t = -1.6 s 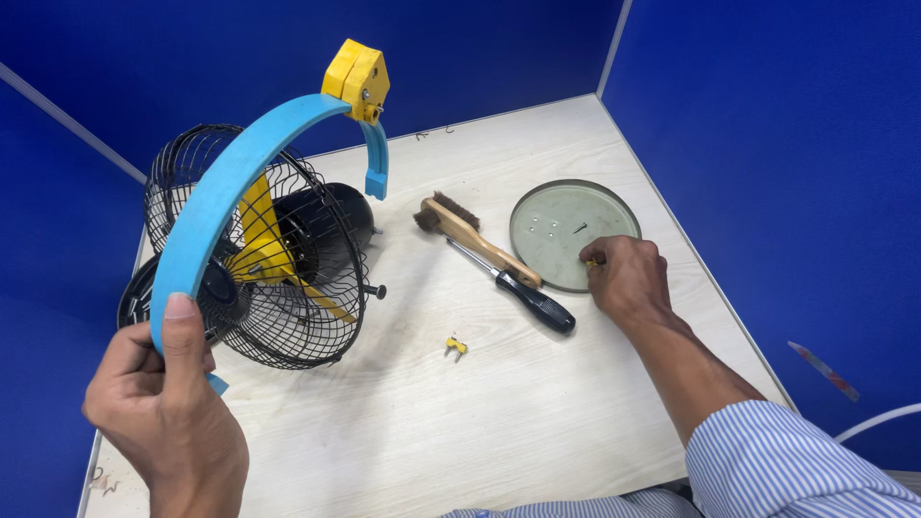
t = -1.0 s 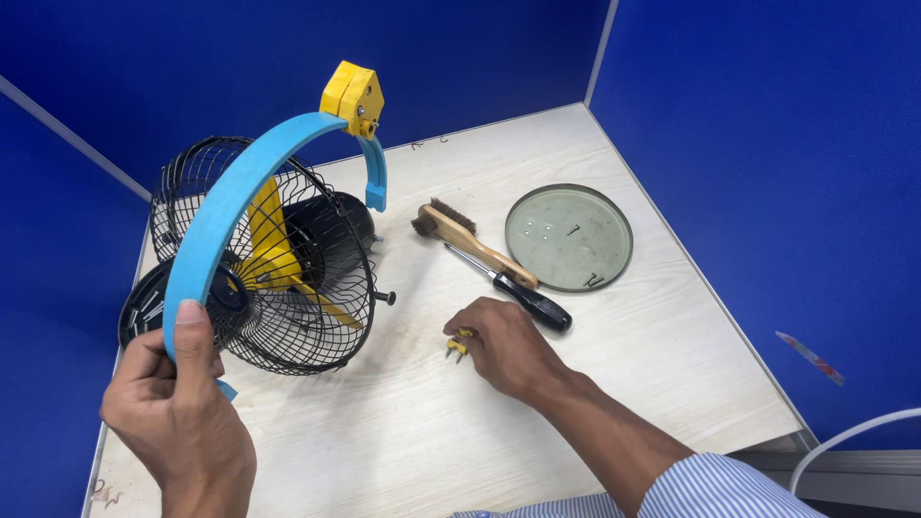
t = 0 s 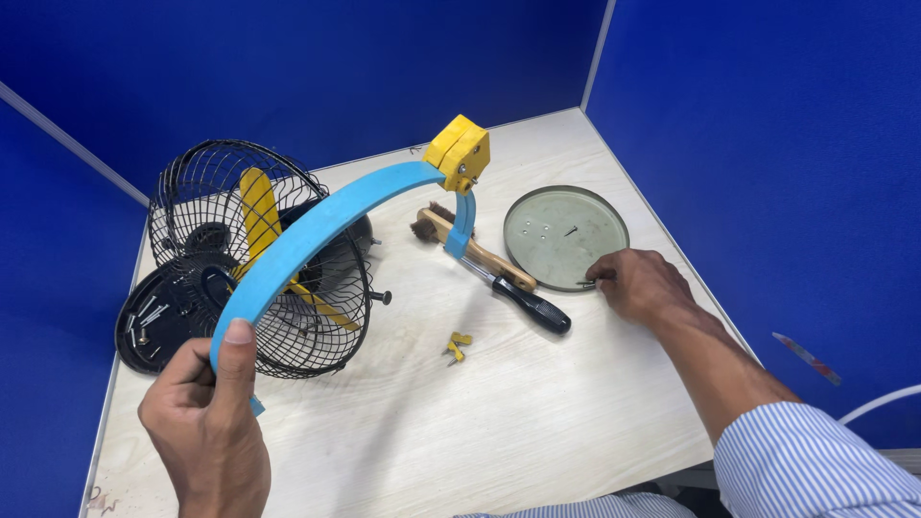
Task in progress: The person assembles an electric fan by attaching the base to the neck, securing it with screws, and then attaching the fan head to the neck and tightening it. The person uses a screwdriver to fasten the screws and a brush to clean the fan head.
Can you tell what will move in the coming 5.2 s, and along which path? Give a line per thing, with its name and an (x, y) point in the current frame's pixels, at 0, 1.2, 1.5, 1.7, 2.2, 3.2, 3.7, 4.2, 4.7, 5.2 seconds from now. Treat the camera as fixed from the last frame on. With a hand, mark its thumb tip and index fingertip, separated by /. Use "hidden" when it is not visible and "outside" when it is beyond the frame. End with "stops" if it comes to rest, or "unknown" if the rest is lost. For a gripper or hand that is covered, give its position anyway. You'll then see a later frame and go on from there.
blue curved fan bracket with yellow neck: (360, 196) (344, 195) (351, 196) (348, 195) (358, 220) (356, 224) (466, 294) (495, 299) (485, 298) (482, 296)
round metal fan base: (566, 237) (566, 237) (566, 237) (566, 237) (566, 237) (566, 237) (566, 237) (566, 237) (572, 241) (587, 242)
small metal screw: (586, 282) (477, 317) (447, 327) (449, 292) stops
small metal screw: (591, 283) (480, 317) (456, 325) (477, 325) stops
left hand: (239, 326)/(255, 368) (237, 326)/(256, 365) (247, 332)/(268, 370) (242, 337)/(261, 376) (257, 346)/(278, 385) (257, 355)/(280, 402) (384, 413)/(355, 423) (486, 312)/(496, 331) (496, 291)/(498, 329) (493, 288)/(486, 322)
right hand: (599, 290)/(591, 279) (489, 322)/(488, 315) (468, 330)/(464, 308) (495, 315)/(490, 299) (562, 245)/(561, 205) (473, 313)/(471, 303) (532, 208)/(502, 219) (523, 240)/(499, 224) (602, 264)/(638, 244) (649, 254)/(653, 232)

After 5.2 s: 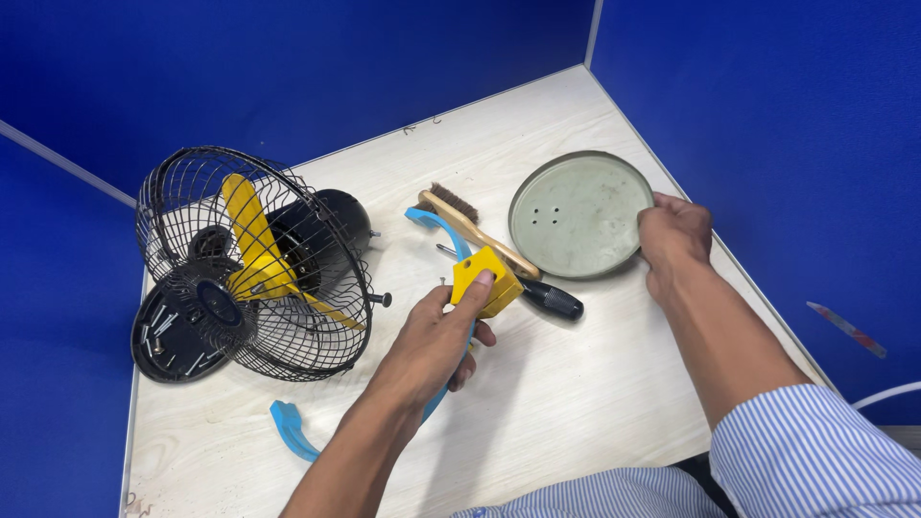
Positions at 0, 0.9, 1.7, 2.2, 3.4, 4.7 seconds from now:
blue curved fan bracket with yellow neck: (472, 285) (435, 300) (346, 369) (332, 204) (353, 215) (372, 221)
round metal fan base: (580, 214) (488, 220) (417, 290) (391, 336) (412, 356) (416, 364)
left hand: (482, 277)/(481, 310) (340, 168)/(450, 227) (352, 267)/(373, 290) (270, 239)/(363, 259) (364, 292)/(379, 298) (364, 306)/(374, 310)
right hand: (646, 220)/(649, 196) (518, 279)/(488, 252) (478, 259)/(502, 243) (438, 294)/(433, 258) (448, 323)/(448, 293) (453, 332)/(452, 302)

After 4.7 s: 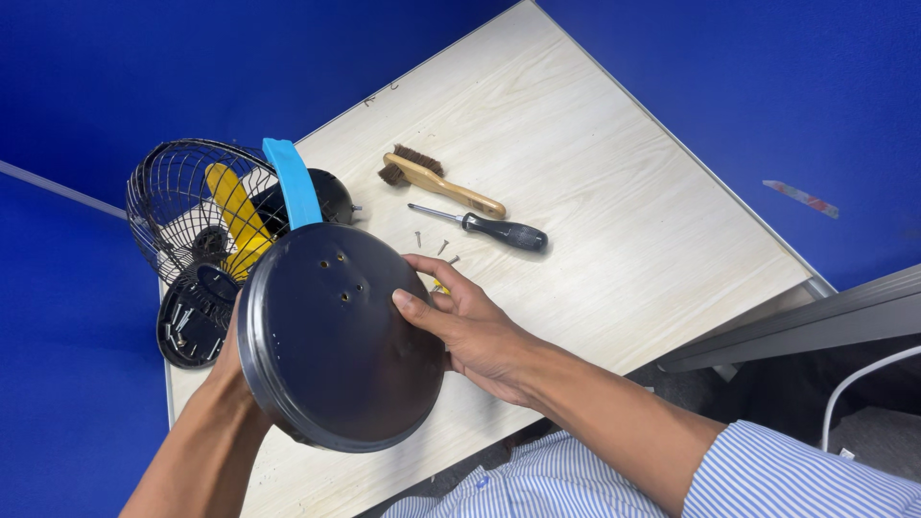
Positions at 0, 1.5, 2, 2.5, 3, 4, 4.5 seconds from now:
blue curved fan bracket with yellow neck: (299, 194) (295, 193) (294, 192) (286, 196) (293, 195) (294, 210) (272, 234)
round metal fan base: (343, 337) (348, 337) (341, 335) (340, 337) (345, 336) (360, 343) (370, 344)
left hand: (311, 285)/(324, 287) (250, 227)/(328, 261) (263, 228)/(329, 257) (224, 230)/(314, 272) (273, 249)/(314, 272) (310, 261)/(333, 281) (320, 284)/(323, 292)
right hand: (395, 295)/(402, 263) (401, 296)/(410, 264) (406, 294)/(413, 270) (404, 300)/(418, 267) (407, 296)/(422, 266) (418, 291)/(419, 270) (445, 262)/(439, 257)

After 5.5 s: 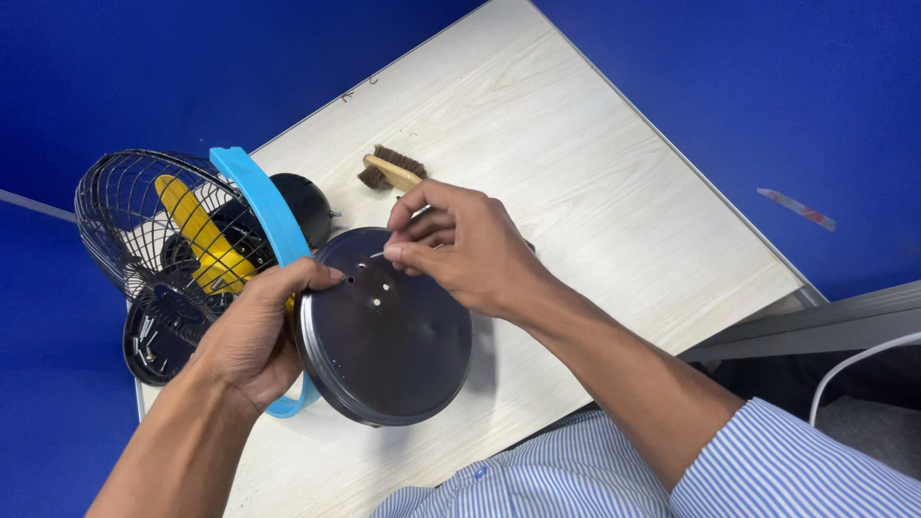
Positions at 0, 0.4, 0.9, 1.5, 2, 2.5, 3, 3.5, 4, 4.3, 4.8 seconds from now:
blue curved fan bracket with yellow neck: (285, 235) (306, 235) (335, 254) (348, 235) (343, 230) (342, 228) (341, 224) (343, 226) (344, 234) (347, 247) (351, 244)
round metal fan base: (384, 327) (398, 328) (399, 246) (423, 280) (416, 273) (420, 271) (415, 267) (414, 265) (415, 259) (416, 258) (417, 267)
small metal screw: (378, 255) (378, 267) (409, 256) (414, 253) (422, 247) (415, 247) (417, 243) (416, 242) (424, 231) stops
left hand: (332, 274)/(344, 283) (348, 253)/(368, 264) (319, 214)/(360, 233) (364, 229)/(396, 245) (359, 231)/(383, 250) (363, 227)/(386, 241) (363, 213)/(373, 238) (361, 214)/(372, 235) (383, 226)/(368, 222) (400, 250)/(366, 225) (410, 254)/(370, 230)
right hand: (391, 248)/(394, 232) (388, 265)/(392, 239) (420, 250)/(432, 234) (421, 247)/(435, 232) (428, 241)/(444, 229) (424, 241)/(442, 227) (427, 240)/(442, 226) (430, 238)/(443, 225) (436, 229)/(447, 217) stops

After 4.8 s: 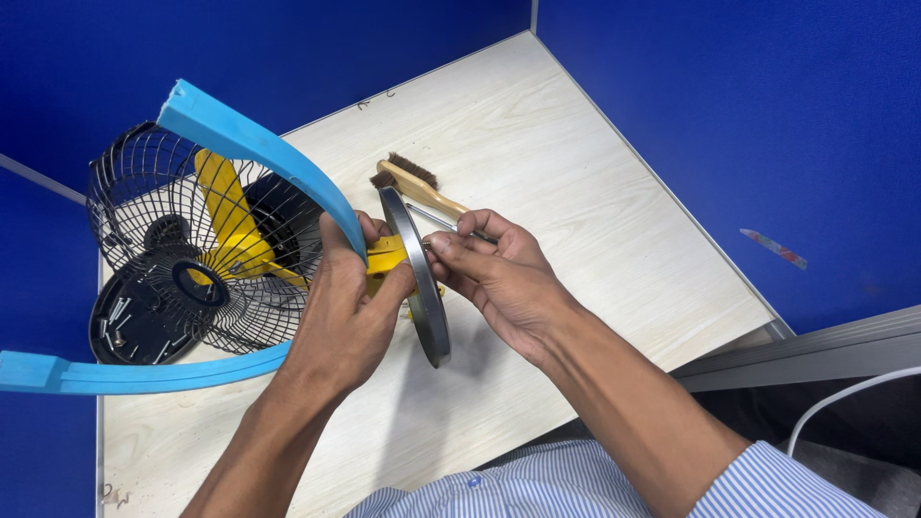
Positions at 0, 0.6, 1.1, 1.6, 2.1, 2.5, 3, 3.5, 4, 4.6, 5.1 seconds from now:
blue curved fan bracket with yellow neck: (355, 245) (359, 247) (356, 249) (355, 250) (347, 251) (336, 254) (325, 250) (339, 251) (340, 253) stops
round metal fan base: (416, 276) (420, 284) (416, 289) (411, 289) (405, 291) (402, 283) (392, 277) (403, 282) (406, 284) (401, 288) (400, 289)
black-handled screwdriver: (446, 224) (446, 224) (446, 224) (446, 224) (446, 224) (475, 240) (510, 203) (518, 210) stops
small metal screw: (426, 242) (426, 246) (417, 255) (409, 256) (400, 256) (394, 257) (383, 251) (396, 252) (395, 255) stops
left hand: (411, 263)/(375, 235) (412, 261)/(378, 236) (403, 272)/(373, 244) (437, 291)/(370, 235) (431, 295)/(366, 245) (411, 293)/(352, 243) (400, 288)/(339, 235) (412, 293)/(350, 241) (415, 296)/(352, 240) (417, 297)/(352, 244) (420, 301)/(354, 244)
right hand: (438, 241)/(450, 231) (439, 243)/(451, 234) (425, 254)/(417, 248) (412, 254)/(409, 263) (403, 253)/(406, 280) (476, 259)/(491, 241) (553, 207)/(554, 191) (567, 188)/(571, 166) (567, 188)/(574, 166) (573, 181)/(582, 162) (579, 174)/(577, 156)

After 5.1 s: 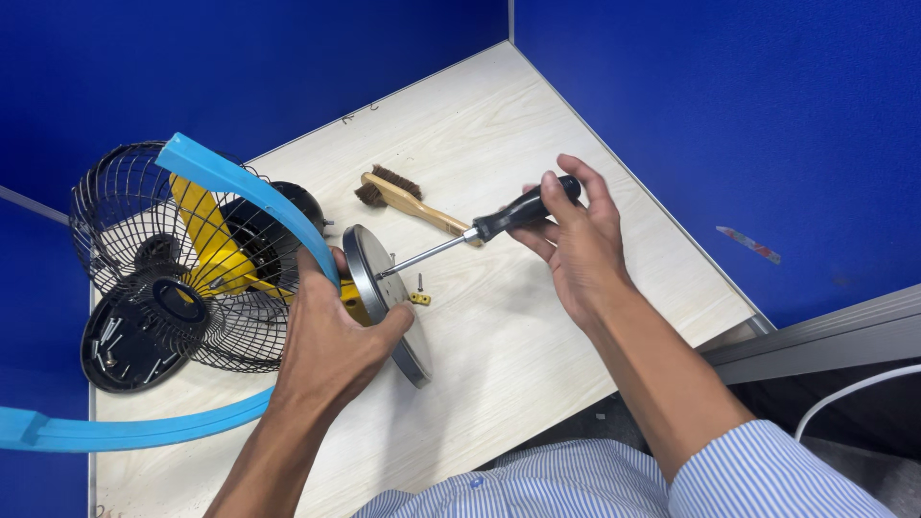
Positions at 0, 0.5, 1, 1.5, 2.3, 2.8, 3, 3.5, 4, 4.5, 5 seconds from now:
black-handled screwdriver: (494, 224) (488, 218) (487, 220) (490, 222) (488, 226) (482, 220) (480, 218) (480, 219) (479, 216) (476, 211) (488, 221)
right hand: (554, 183)/(552, 166) (550, 167)/(546, 138) (560, 164)/(546, 143) (541, 175)/(544, 159) (541, 179)/(545, 162) (534, 182)/(548, 151) (544, 176)/(551, 147) (527, 168)/(540, 146) (522, 173)/(538, 149) (536, 164)/(539, 129) (516, 168)/(530, 160)

